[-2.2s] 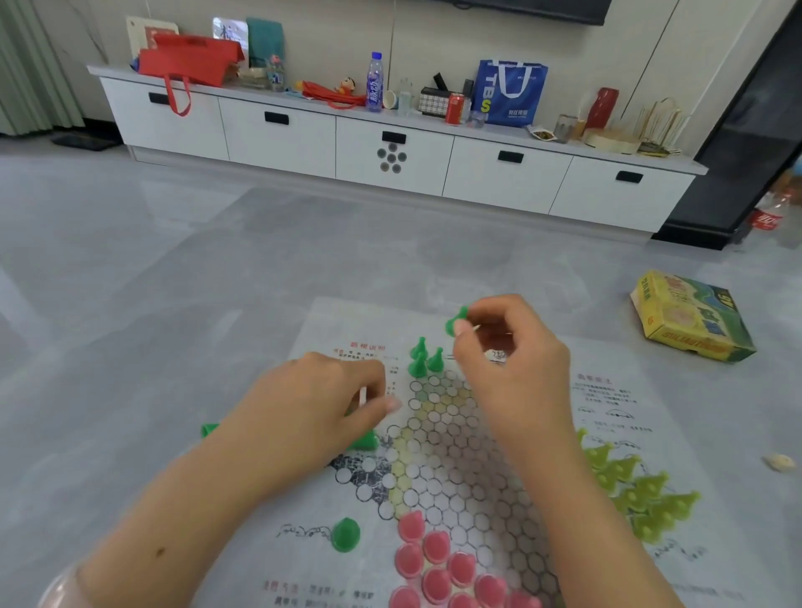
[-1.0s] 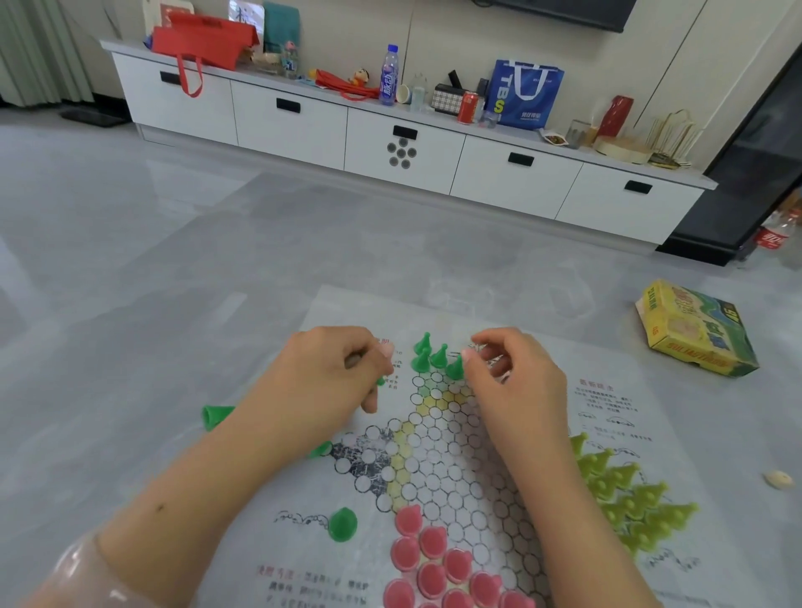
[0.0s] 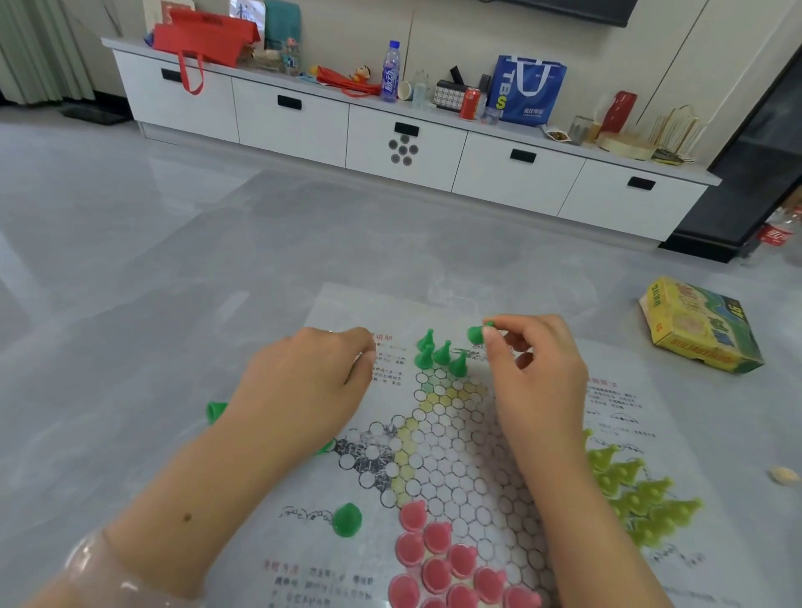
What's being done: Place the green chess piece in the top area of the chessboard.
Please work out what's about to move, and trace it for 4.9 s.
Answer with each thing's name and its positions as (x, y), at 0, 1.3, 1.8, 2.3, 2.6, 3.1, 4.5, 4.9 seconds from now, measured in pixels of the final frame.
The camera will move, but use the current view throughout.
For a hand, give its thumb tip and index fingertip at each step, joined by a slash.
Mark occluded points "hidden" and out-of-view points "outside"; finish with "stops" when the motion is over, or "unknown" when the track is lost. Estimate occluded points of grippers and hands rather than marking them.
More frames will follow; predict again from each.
green cone chess piece: (477, 335) (441, 371) stops
green cone chess piece: hidden (342, 360) (338, 344) (408, 352) (392, 342) (392, 345) (380, 356) (467, 327)
left hand: (369, 329)/(374, 330) (356, 352)/(345, 336) (340, 332)/(325, 334) (407, 350)/(402, 357) (390, 338)/(385, 342) (393, 339)/(385, 340) (402, 344)/(403, 356) (381, 324)/(376, 345)
right hand: (483, 327)/(477, 322) (441, 361)/(441, 360) (477, 334)/(467, 329) (424, 336)/(411, 314) (476, 325)/(467, 313) (441, 350)/(440, 352) (405, 357)/(390, 335) (467, 323)/(476, 321)

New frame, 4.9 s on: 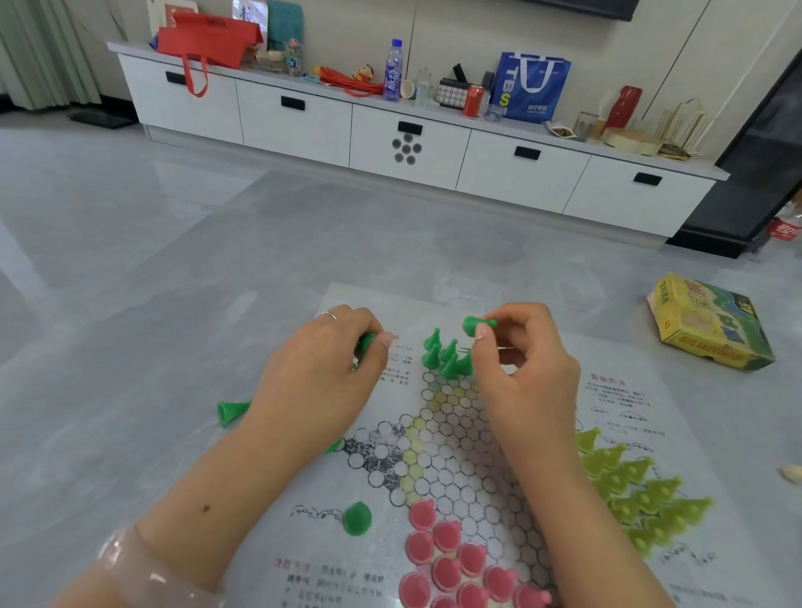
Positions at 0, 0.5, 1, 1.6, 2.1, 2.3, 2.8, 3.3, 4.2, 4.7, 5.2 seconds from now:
green cone chess piece: (475, 326) (431, 376) stops
green cone chess piece: hidden hidden hidden hidden hidden hidden (384, 370) (401, 368) (486, 372) stops
left hand: (389, 324)/(383, 345) (382, 319)/(376, 342) (382, 320)/(376, 341) (386, 319)/(378, 340) (356, 346)/(331, 357) (373, 334)/(352, 345) (402, 340)/(395, 351) (398, 330)/(394, 346) (345, 297)/(347, 322) (347, 296)/(348, 322) (392, 323)/(392, 348)
right hand: (474, 322)/(483, 320) (438, 366)/(440, 365) (434, 367)/(437, 366) (440, 338)/(442, 340) (419, 350)/(406, 354) (423, 347)/(411, 349) (389, 368)/(382, 344) (400, 371)/(386, 345) (485, 367)/(484, 361) (482, 370)/(482, 365) (476, 326)/(468, 315)

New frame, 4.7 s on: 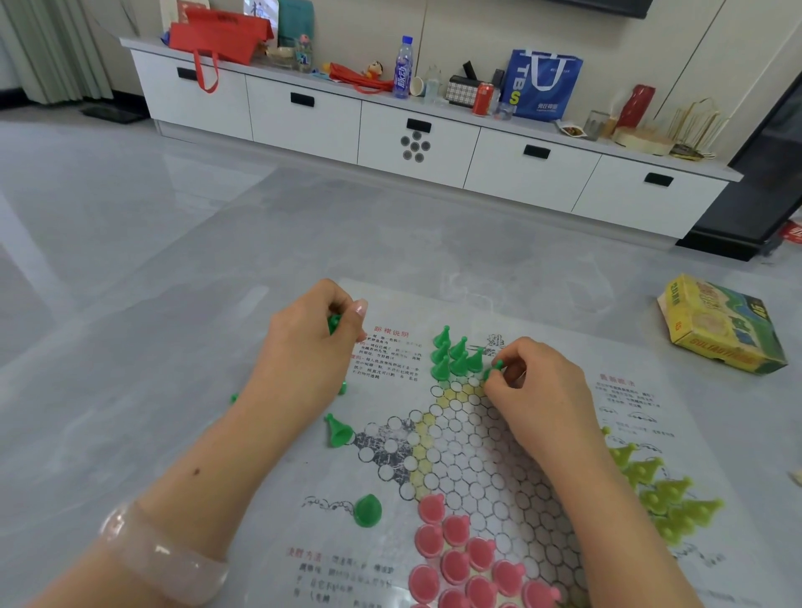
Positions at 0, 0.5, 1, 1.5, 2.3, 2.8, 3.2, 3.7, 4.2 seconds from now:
green cone chess piece: hidden hidden (401, 376) (513, 312) (473, 376) (472, 377) (473, 377) hidden hidden
green cone chess piece: hidden hidden (380, 366) (375, 353) hidden hidden (369, 332) (422, 379) (426, 371)
left hand: (359, 292)/(360, 318) (404, 320)/(404, 344) (395, 329)/(425, 340) (382, 325)/(412, 326) (366, 312)/(397, 309) (371, 315)/(399, 311) (382, 317)/(412, 288) (428, 389)/(490, 305) (421, 376)/(482, 285)
right hand: (492, 367)/(491, 363) (488, 324)/(480, 312) (405, 376)/(387, 350) (509, 313)/(505, 303) (476, 360)/(478, 370) (470, 361)/(473, 369) (507, 314)/(486, 345) (420, 357)/(411, 379) (416, 371)/(408, 367)

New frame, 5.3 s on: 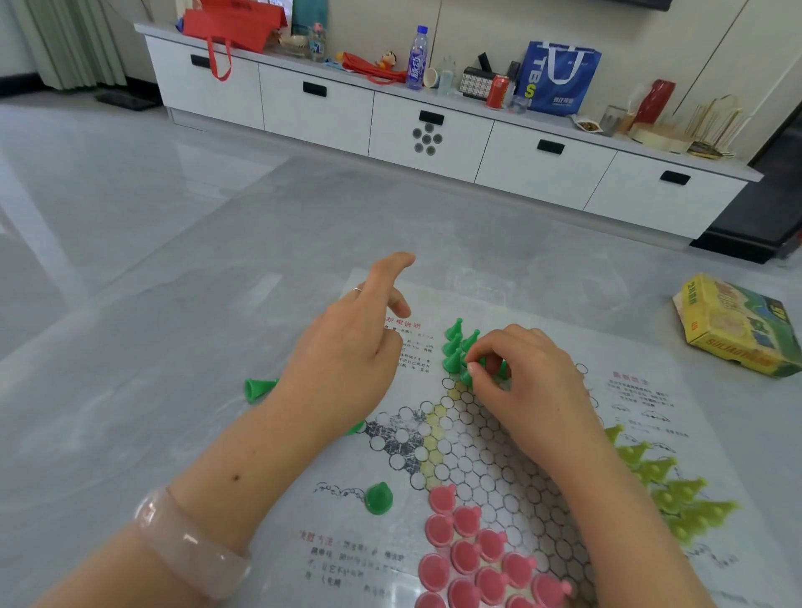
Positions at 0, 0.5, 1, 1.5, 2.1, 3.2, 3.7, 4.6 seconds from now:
green cone chess piece: (378, 498) (378, 498) (378, 498) (347, 470) (291, 420) (463, 385) (448, 386) hidden
green cone chess piece: hidden hidden hidden (188, 514) (283, 514) (345, 426) (325, 430) (366, 469)
green cone chess piece: hidden hidden hidden hidden hidden (320, 451) (299, 458) hidden
left hand: (382, 328)/(415, 251) (381, 315)/(419, 252) (332, 246)/(365, 223) (212, 445)/(218, 423) (302, 436)/(323, 418) (371, 397)/(392, 411) (356, 393)/(368, 427) (388, 427)/(374, 427)
right hand: (468, 365)/(464, 368) (480, 337)/(470, 333) (398, 389)/(381, 354) (347, 485)/(319, 394) (276, 419)/(254, 416) (469, 377)/(465, 370) (452, 373)/(448, 366) (343, 374)/(338, 365)

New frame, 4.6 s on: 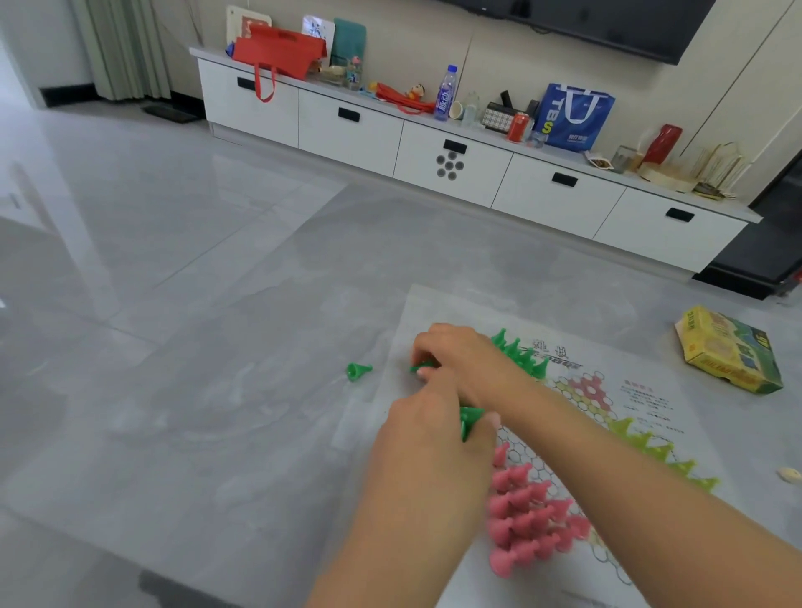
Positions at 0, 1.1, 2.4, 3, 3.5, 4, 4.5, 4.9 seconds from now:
green cone chess piece: (424, 366) (554, 379) hidden (559, 381) hidden hidden hidden hidden
green cone chess piece: (357, 371) (357, 371) (357, 371) (357, 371) (357, 371) (357, 371) (429, 368) (489, 365)
green cone chess piece: (470, 417) (514, 410) (528, 420) (567, 370) (542, 381) (542, 382) hidden hidden
green cone chess piece: hidden (492, 430) hidden (465, 413) (458, 408) (458, 406) (395, 396) (428, 398)
left hand: (486, 391)/(474, 392) (532, 401)/(518, 402) (518, 367)/(514, 431) (494, 380)/(526, 407) (479, 382)/(516, 397) (476, 383)/(515, 394) (396, 382)/(404, 350) (384, 363)/(399, 340)
right hand: (420, 364)/(413, 358) (562, 365)/(557, 366) (530, 432)/(531, 414) (574, 362)/(571, 362) (546, 372)/(543, 368) (546, 372)/(544, 367) (381, 363)/(371, 353) (381, 359)/(378, 355)

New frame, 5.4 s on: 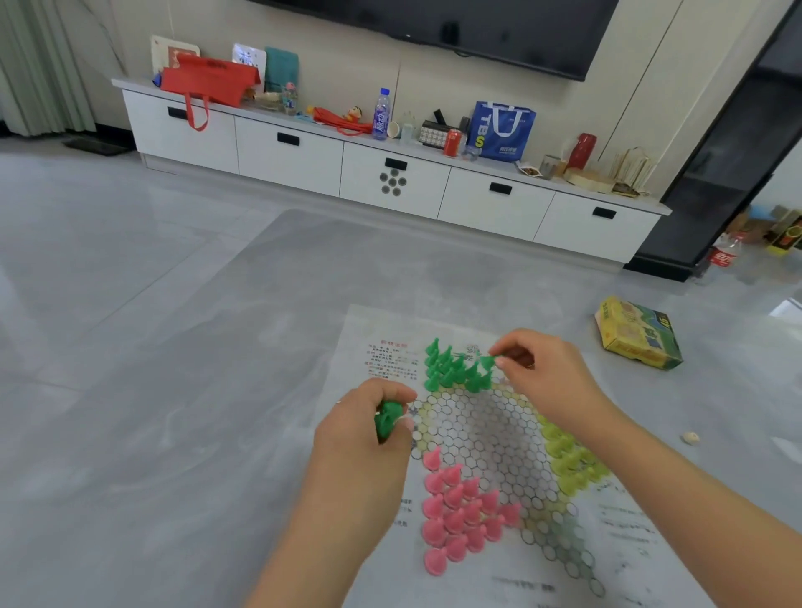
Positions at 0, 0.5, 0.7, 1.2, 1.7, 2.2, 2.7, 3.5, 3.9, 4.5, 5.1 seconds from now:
green cone chess piece: (486, 364) (468, 389) (465, 390) (461, 389) (461, 389) (461, 389) hidden hidden hidden hidden hidden
green cone chess piece: (391, 412) (406, 414) (408, 411) (414, 420) (412, 415) (458, 365) (447, 393) hidden hidden hidden hidden
green cone chess piece: (382, 429) (396, 432) (396, 432) (396, 437) (399, 434) hidden hidden (415, 421) (463, 382) (436, 396) (433, 395)
left hand: (396, 402)/(416, 385) (406, 403)/(423, 397) (416, 396)/(420, 402) (423, 401)/(416, 411) (434, 390)/(410, 397) (402, 398)/(393, 390) (381, 413)/(393, 404) (410, 408)/(416, 339) (406, 432)/(400, 363) (384, 489)/(388, 416) (386, 475)/(385, 415)
right hand: (495, 357)/(485, 354) (467, 371)/(462, 375) (463, 369)/(459, 371) (456, 367)/(453, 358) (415, 404)/(407, 404) (461, 352)/(460, 351) (443, 377)/(446, 374) (400, 392)/(408, 426) (462, 371)/(458, 370) (433, 382)/(431, 381) (431, 382)/(433, 381)

